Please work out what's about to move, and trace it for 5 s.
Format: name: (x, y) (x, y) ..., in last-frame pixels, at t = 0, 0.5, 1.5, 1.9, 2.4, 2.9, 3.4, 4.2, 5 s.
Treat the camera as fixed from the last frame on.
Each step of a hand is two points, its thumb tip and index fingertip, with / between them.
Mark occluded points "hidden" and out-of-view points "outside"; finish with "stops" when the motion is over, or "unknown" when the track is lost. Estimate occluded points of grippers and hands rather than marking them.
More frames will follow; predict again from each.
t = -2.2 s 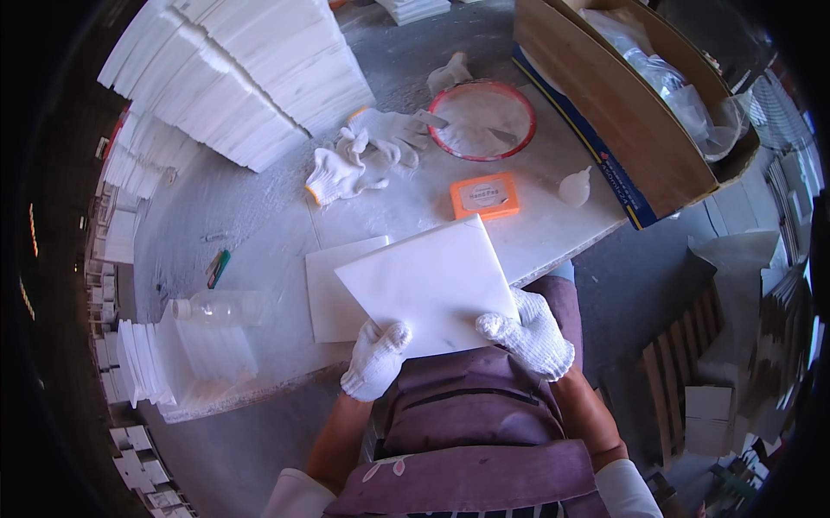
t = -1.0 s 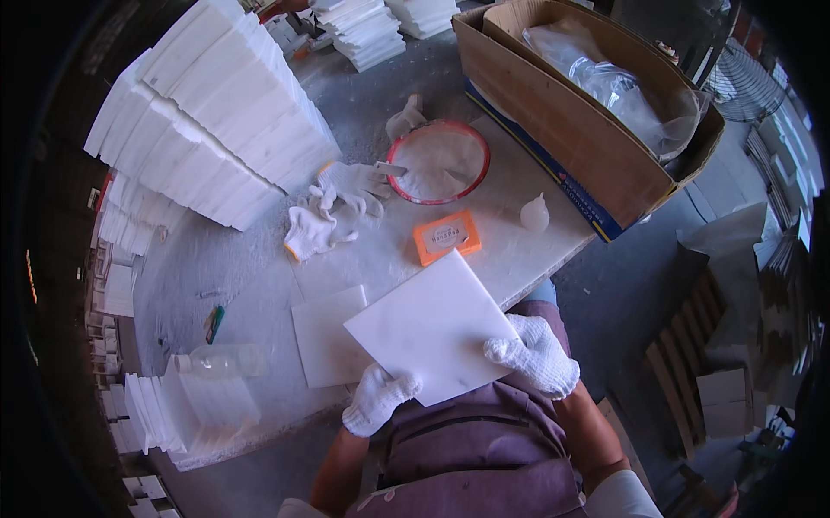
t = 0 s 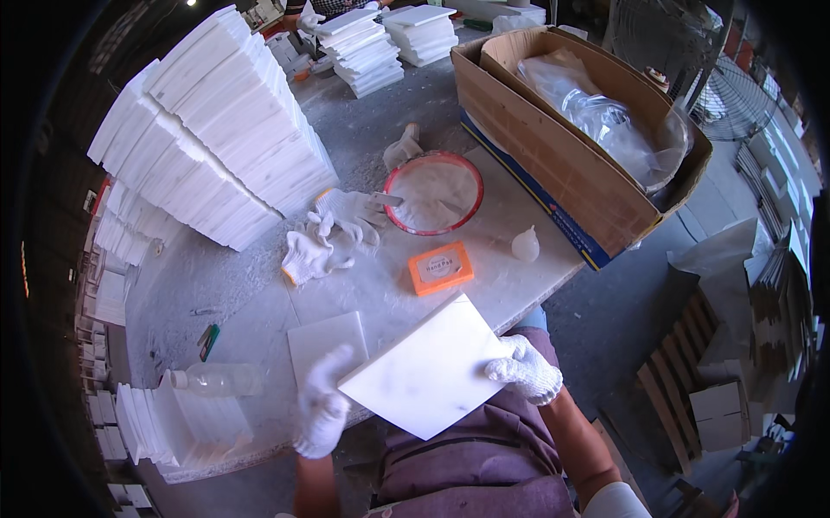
white square marble tile: (431, 366) (428, 342) (410, 318) (413, 318) (378, 307) (363, 304) (359, 306) stops
flat metal scraper blade: (451, 210) (451, 210) (451, 210) (451, 210) (451, 210) (456, 202) (452, 210) (382, 235) (362, 243)
left hand: (353, 401)/(353, 354) (378, 361)/(363, 323) (397, 350)/(374, 350) (402, 348)/(380, 353) (372, 330)/(349, 340) (355, 322)/(338, 332) (351, 327)/(338, 328) stops
right hand: (487, 371)/(470, 358) (480, 358)/(469, 346) (437, 310)/(434, 279) (439, 302)/(440, 266) (473, 258)/(485, 222) (467, 207)/(465, 189) (454, 210)/(454, 203) (422, 232)/(419, 228) (398, 244)/(401, 225)

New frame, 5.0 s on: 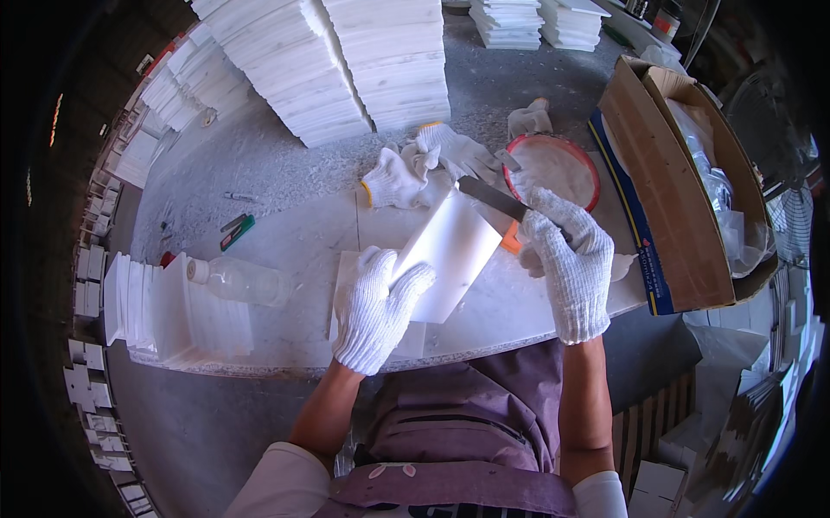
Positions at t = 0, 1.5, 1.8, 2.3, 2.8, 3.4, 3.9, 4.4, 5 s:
white square marble tile: (445, 256) (451, 259) (454, 259) (449, 258) (470, 293) (474, 294) (476, 293) (478, 294) (464, 308)
flat metal scraper blade: (493, 198) (465, 188) (471, 185) (541, 194) (550, 199) (545, 204) (523, 223) (523, 223) (549, 187)
left hand: (429, 274)/(409, 273) (439, 278)/(412, 280) (440, 283)/(419, 274) (429, 276)/(417, 269) (436, 284)/(434, 282) (442, 278)/(444, 277) (444, 276)/(448, 278) (443, 277)/(448, 278) (430, 289)/(437, 290)
right hand: (534, 217)/(534, 197) (508, 181)/(498, 167) (514, 177)/(507, 163) (569, 206)/(570, 193) (572, 209)/(571, 198) (573, 216)/(570, 208) (556, 234)/(552, 221) (557, 233)/(553, 220) (569, 201)/(571, 189)

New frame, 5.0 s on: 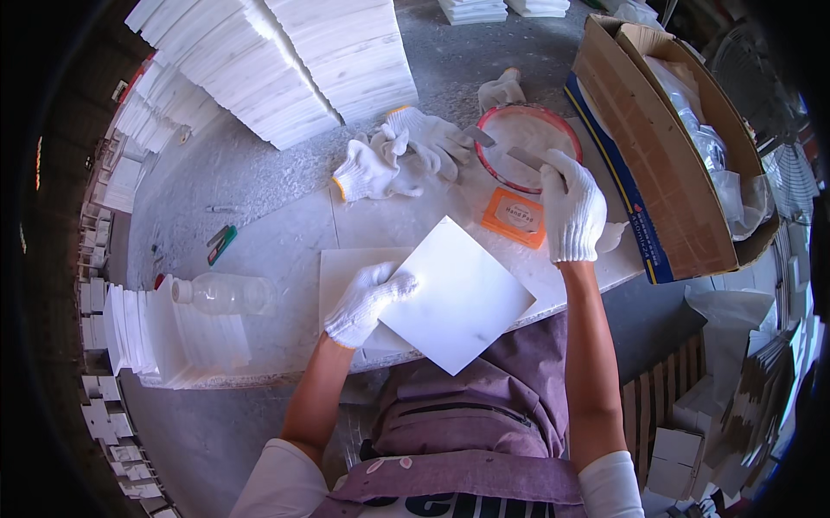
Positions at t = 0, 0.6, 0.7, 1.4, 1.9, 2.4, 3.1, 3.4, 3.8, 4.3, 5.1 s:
small white squeeze bottle: (610, 237) (610, 237) (610, 237) (537, 258) (498, 246) (491, 242) (491, 241) (491, 240) (491, 240) (496, 236) (632, 235)
left hand: (413, 280)/(421, 279) (401, 285)/(409, 281) (401, 284)/(410, 281) (413, 278)/(421, 279) (416, 277)/(424, 276) (418, 278)/(426, 275) (418, 279)/(426, 273) (419, 277)/(426, 278) (418, 279)/(426, 273) (417, 279)/(425, 275) (392, 271)/(399, 272)
right hand: (550, 172)/(551, 159) (603, 267)/(629, 256) (603, 256)/(631, 243) (549, 269)/(559, 229) (517, 233)/(514, 211) (508, 227)/(505, 208) (509, 225)/(503, 207) (506, 226)/(503, 206) (505, 227)/(502, 205) (513, 222)/(509, 201) (622, 239)/(630, 226)

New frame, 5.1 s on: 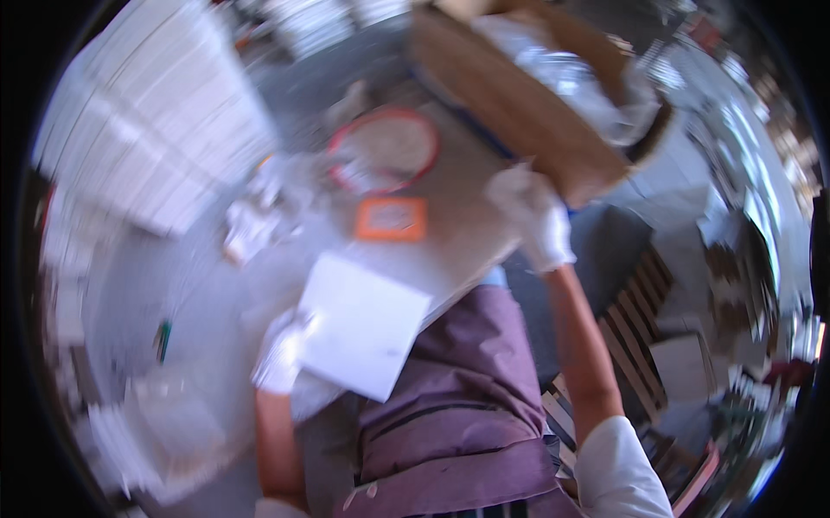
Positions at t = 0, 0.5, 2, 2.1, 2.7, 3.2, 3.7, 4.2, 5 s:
white square marble tile: (359, 325) (326, 321) hidden hidden hidden (294, 279) (304, 238) (306, 237) (300, 240)
small white squeeze bottle: (508, 189) (479, 173) stops
left hand: (304, 316)/(313, 314) (310, 260)/(320, 259) (393, 190)/(397, 190) (411, 184)/(412, 185) (359, 173)/(375, 174) (247, 312)/(269, 295) (280, 262)/(284, 241) (285, 256)/(288, 235) (270, 248)/(282, 232)
right hand: (504, 197)/(508, 182) (466, 189)/(485, 162) (367, 277)/(363, 261) (380, 268)/(372, 256) (393, 262)/(385, 257) (344, 278)/(338, 261) (414, 185)/(424, 159) (408, 176)/(411, 173) (414, 172)/(409, 171)

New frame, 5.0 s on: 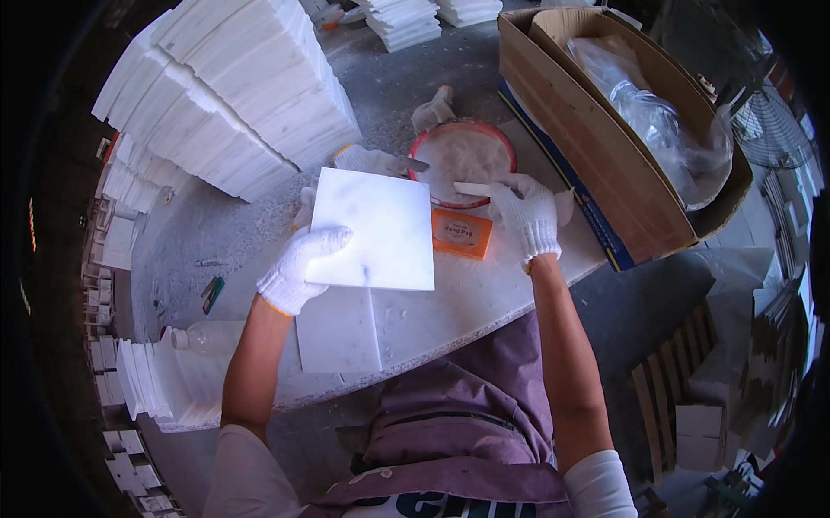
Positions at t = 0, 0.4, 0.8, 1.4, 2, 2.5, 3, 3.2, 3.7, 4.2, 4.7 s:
white square marble tile: (372, 231) (381, 211) (390, 173) (364, 207) (355, 221) (373, 213) (370, 208) (374, 205) (329, 279) (356, 329) (359, 331)
flat metal scraper blade: (476, 189) (473, 173) (483, 167) (497, 159) (481, 186) (476, 189) (474, 183) (479, 176) (505, 256) (430, 275) (392, 287)
left hand: (341, 233)/(356, 218) (343, 214)/(358, 207) (378, 202)/(371, 195) (347, 226)/(350, 212) (327, 240)/(332, 218) (341, 234)/(349, 209) (344, 223)/(354, 199) (336, 214)/(352, 192) (289, 285)/(293, 274) (319, 326)/(326, 323) (320, 329)/(293, 307)
right hand: (496, 188)/(492, 185) (503, 176)/(502, 170) (526, 199)/(513, 189) (529, 184)/(519, 174) (513, 190)/(511, 181) (499, 187)/(498, 183) (503, 189)/(502, 174) (509, 200)/(504, 190) (504, 273)/(496, 271) (462, 289)/(455, 277) (425, 286)/(417, 275)

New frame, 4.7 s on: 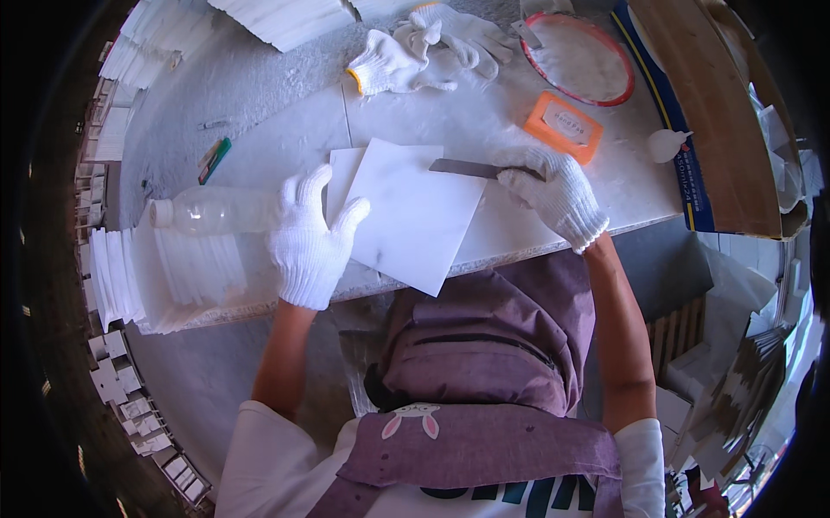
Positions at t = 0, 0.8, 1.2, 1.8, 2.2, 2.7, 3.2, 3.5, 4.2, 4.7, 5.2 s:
flat metal scraper blade: (467, 168) (444, 179) (444, 184) (446, 179) (460, 177) (465, 172) (461, 170) (452, 171) (455, 165) (457, 179) (458, 185)
left hand: (357, 208)/(325, 176) (430, 300)/(423, 236) (428, 295)/(424, 237) (432, 293)/(423, 239) stops
right hand: (508, 177)/(497, 163) (484, 168)/(465, 157) (490, 174)/(464, 162) (499, 180)/(471, 161) (509, 188)/(487, 166) (506, 197)/(491, 172) (501, 193)/(485, 168) (502, 183)/(479, 161) (510, 171)/(481, 153) (504, 174)/(478, 161) (504, 179)/(481, 164)

